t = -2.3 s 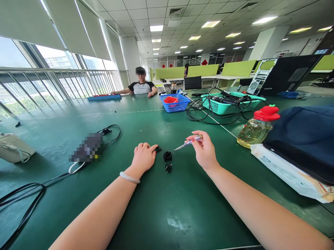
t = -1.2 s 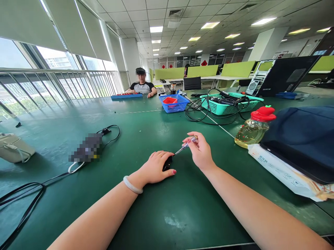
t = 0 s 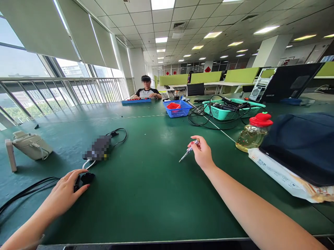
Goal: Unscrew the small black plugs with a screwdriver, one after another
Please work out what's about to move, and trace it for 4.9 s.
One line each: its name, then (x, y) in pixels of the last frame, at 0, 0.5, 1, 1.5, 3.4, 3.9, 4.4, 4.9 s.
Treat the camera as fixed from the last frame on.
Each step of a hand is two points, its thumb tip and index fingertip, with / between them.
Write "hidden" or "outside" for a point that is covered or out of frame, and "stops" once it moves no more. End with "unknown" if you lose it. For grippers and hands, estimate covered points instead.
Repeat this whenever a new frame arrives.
small black plug: (85, 179) (87, 178) (87, 178) (87, 178) (87, 178) (89, 177) (90, 176) (102, 174)
left hand: (88, 181)/(87, 171) (81, 184)/(81, 177) (77, 171)/(79, 169) (82, 164)/(85, 163) unknown

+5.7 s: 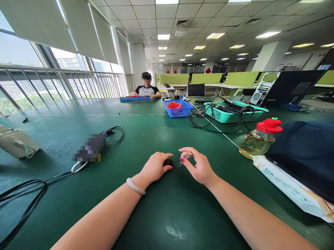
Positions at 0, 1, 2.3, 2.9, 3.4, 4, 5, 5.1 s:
clear-handled screwdriver: (185, 158) (185, 165) (180, 180) (177, 183) (176, 186) (181, 171) (180, 178) (180, 178)
right hand: (182, 158)/(180, 153) (177, 162)/(181, 169) (169, 186)/(176, 182) (167, 193)/(176, 186) (167, 195)/(176, 188) (173, 171)/(178, 178) (172, 174)/(179, 181) (172, 175)/(179, 182)

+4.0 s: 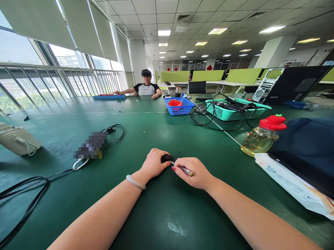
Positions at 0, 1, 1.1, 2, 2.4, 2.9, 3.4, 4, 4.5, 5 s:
clear-handled screwdriver: (182, 168) (182, 175) stops

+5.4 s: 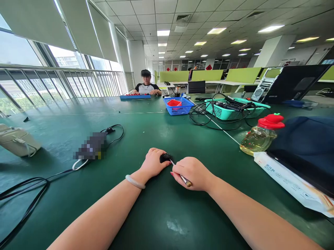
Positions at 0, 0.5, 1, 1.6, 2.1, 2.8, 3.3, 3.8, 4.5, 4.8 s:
clear-handled screwdriver: (181, 174) (184, 164) (185, 151) (185, 150) (185, 150) (184, 151) (185, 151) stops
right hand: (174, 171)/(180, 178) (177, 162)/(182, 170) (185, 144)/(184, 151) (185, 145)/(186, 147) (186, 147)/(188, 142) (184, 147)/(187, 146) (186, 146)/(189, 146) (187, 145)/(190, 146) (188, 142)/(191, 147) (188, 142)/(191, 147)

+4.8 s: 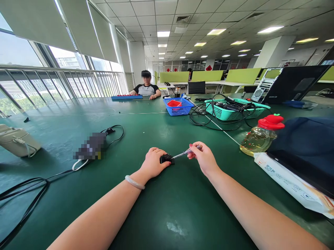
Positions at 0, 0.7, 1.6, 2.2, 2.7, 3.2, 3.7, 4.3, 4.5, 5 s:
clear-handled screwdriver: (187, 152) (183, 161) (185, 150) (185, 152) (188, 151) (184, 155) (175, 164) (179, 161) (184, 154) (188, 146)
left hand: (169, 163)/(168, 156) (169, 162)/(168, 157) (169, 163)/(168, 156) (169, 166)/(169, 157) (170, 168)/(169, 158) (167, 167)/(167, 159) (167, 167)/(166, 159) (167, 166)/(165, 159) (167, 166)/(166, 159) (165, 154)/(163, 149)
right hand: (187, 143)/(191, 148) (179, 161)/(179, 166) (183, 152)/(180, 155) (183, 147)/(184, 145) (188, 146)/(189, 144) (181, 153)/(181, 150) (175, 166)/(169, 164) (176, 161)/(176, 162) (183, 154)/(181, 155) (193, 142)/(190, 145)

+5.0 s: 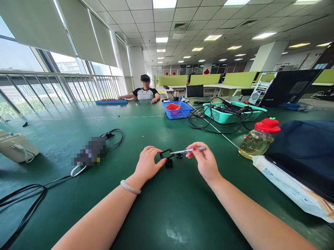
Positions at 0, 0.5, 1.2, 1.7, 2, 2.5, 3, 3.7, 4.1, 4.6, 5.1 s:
clear-handled screwdriver: (187, 150) (194, 149) (201, 149) (201, 153) (194, 158) stops
small black plug: (169, 163) (169, 163) (174, 166) (175, 174) (139, 193) (75, 191) (75, 191) (75, 191) (75, 191) (75, 191) (73, 189)
small black plug insert: (180, 156) (180, 156) (178, 167) hidden hidden hidden hidden hidden hidden hidden hidden
black rectangular plug frame: (166, 154) (159, 162) hidden hidden hidden (61, 180) hidden hidden hidden (69, 186) (69, 191)
left hand: (165, 159)/(162, 153) (161, 166)/(153, 166) (179, 173)/(181, 158) (174, 176)/(177, 174) (139, 193)/(144, 191) (64, 180)/(71, 175) (65, 184)/(76, 177) (70, 185)/(72, 183) (62, 195)/(64, 189) (67, 191)/(68, 178) (72, 193)/(76, 176)
right hand: (192, 146)/(189, 149) (198, 142)/(197, 144) (205, 140)/(206, 143) (203, 142)/(204, 146) (197, 144)/(197, 148) (194, 144)/(194, 148) (198, 146)/(198, 149) (198, 147)/(197, 150) stops

